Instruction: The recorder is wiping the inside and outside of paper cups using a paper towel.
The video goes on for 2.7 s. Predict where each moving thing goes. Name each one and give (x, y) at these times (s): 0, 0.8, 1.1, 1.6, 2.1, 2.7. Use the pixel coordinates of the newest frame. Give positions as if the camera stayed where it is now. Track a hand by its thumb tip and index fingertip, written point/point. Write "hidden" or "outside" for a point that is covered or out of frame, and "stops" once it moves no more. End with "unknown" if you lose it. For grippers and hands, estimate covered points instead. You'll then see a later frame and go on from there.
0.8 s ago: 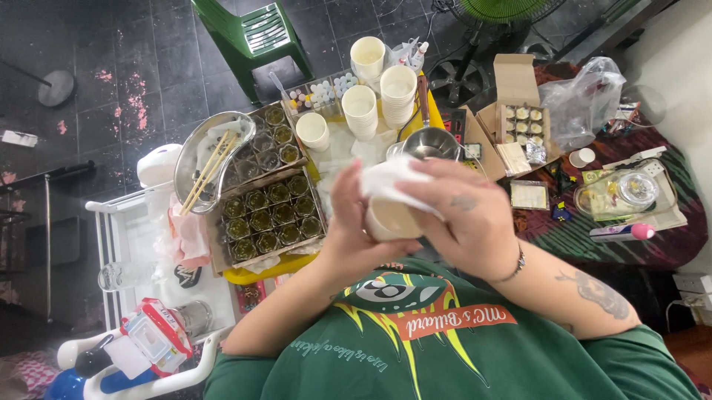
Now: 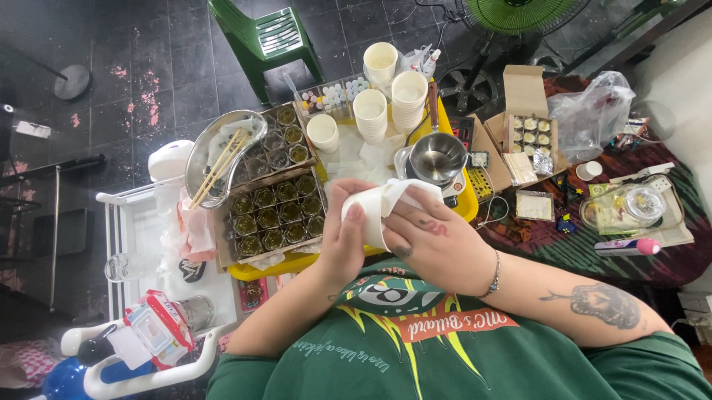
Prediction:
white paper cup: (366, 217) (369, 227) (371, 219) (373, 210) (380, 205) (375, 193)
white paper towel: (407, 196) (393, 203) (395, 204) (375, 245) (397, 237) (384, 228)
left hand: (356, 206)/(368, 190) (357, 196)/(382, 208) (363, 211)/(372, 198) (352, 195)/(373, 188) (377, 204)/(374, 181) (347, 215)/(356, 167)
right hand: (404, 250)/(378, 222) (406, 262)/(374, 247) (399, 248)/(387, 241) (382, 251)/(386, 244) (408, 229)/(393, 223) (394, 220)/(389, 205)

